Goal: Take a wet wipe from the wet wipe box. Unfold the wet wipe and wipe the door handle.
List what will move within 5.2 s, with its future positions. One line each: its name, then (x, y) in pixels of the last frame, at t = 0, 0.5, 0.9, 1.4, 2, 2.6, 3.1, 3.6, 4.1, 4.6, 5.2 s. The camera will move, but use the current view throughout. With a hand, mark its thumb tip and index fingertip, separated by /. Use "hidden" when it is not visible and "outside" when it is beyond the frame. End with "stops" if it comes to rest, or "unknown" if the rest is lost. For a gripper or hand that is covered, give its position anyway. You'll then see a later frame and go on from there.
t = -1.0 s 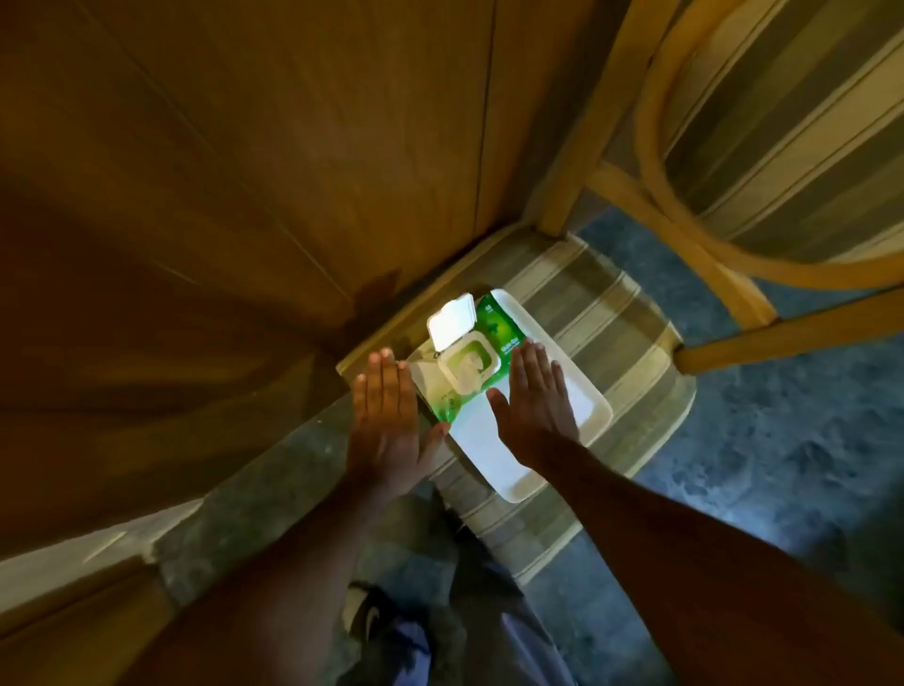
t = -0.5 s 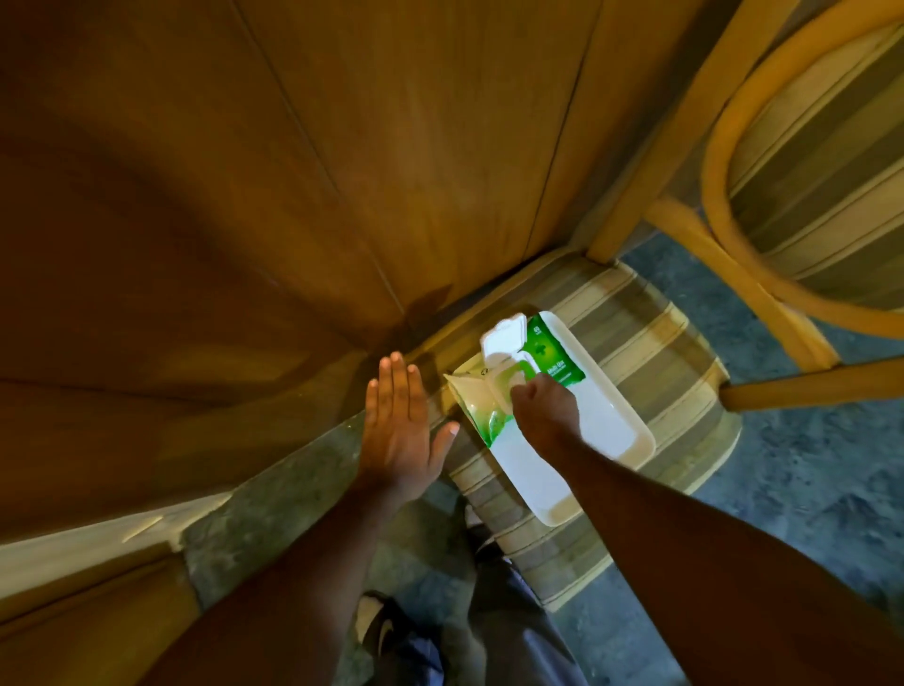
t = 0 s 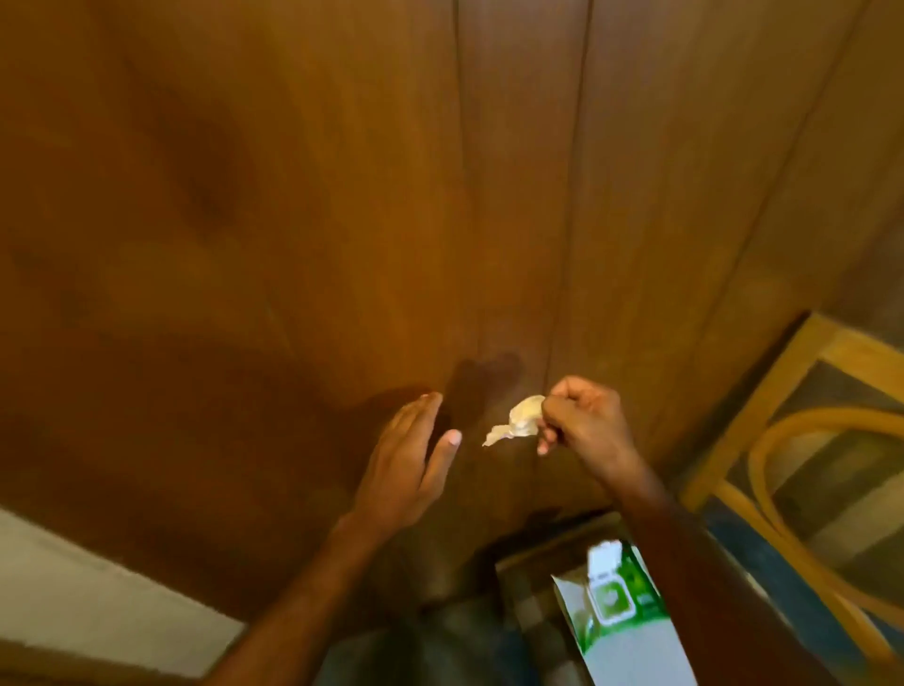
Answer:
white wet wipe: (520, 419) (249, 232) (179, 298) (48, 486) outside outside outside outside outside outside outside
left hand: (457, 433)/(440, 393) (183, 293)/(189, 292) outside/(37, 334) outside outside unknown
right hand: (542, 413)/(547, 420) (350, 141)/(301, 139) (295, 124)/(281, 142) (29, 354)/(45, 410) outside outside outside outside outside outside outside

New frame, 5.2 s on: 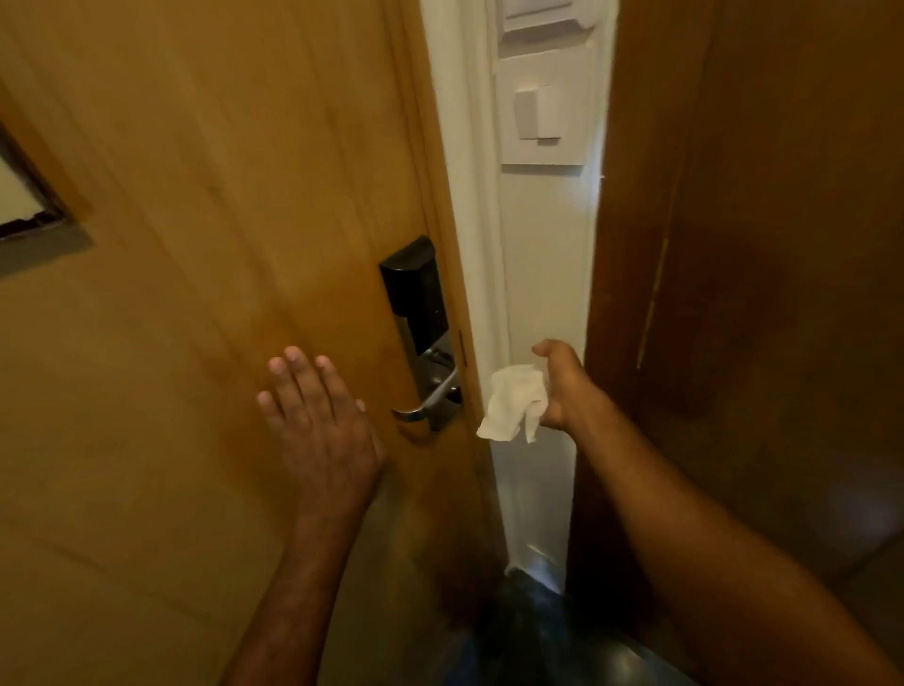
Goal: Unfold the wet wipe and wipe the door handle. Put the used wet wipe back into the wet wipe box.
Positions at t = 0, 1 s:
white wet wipe: (514, 400) outside
left hand: (350, 397)/(306, 353) outside
right hand: (522, 364)/(520, 380) outside

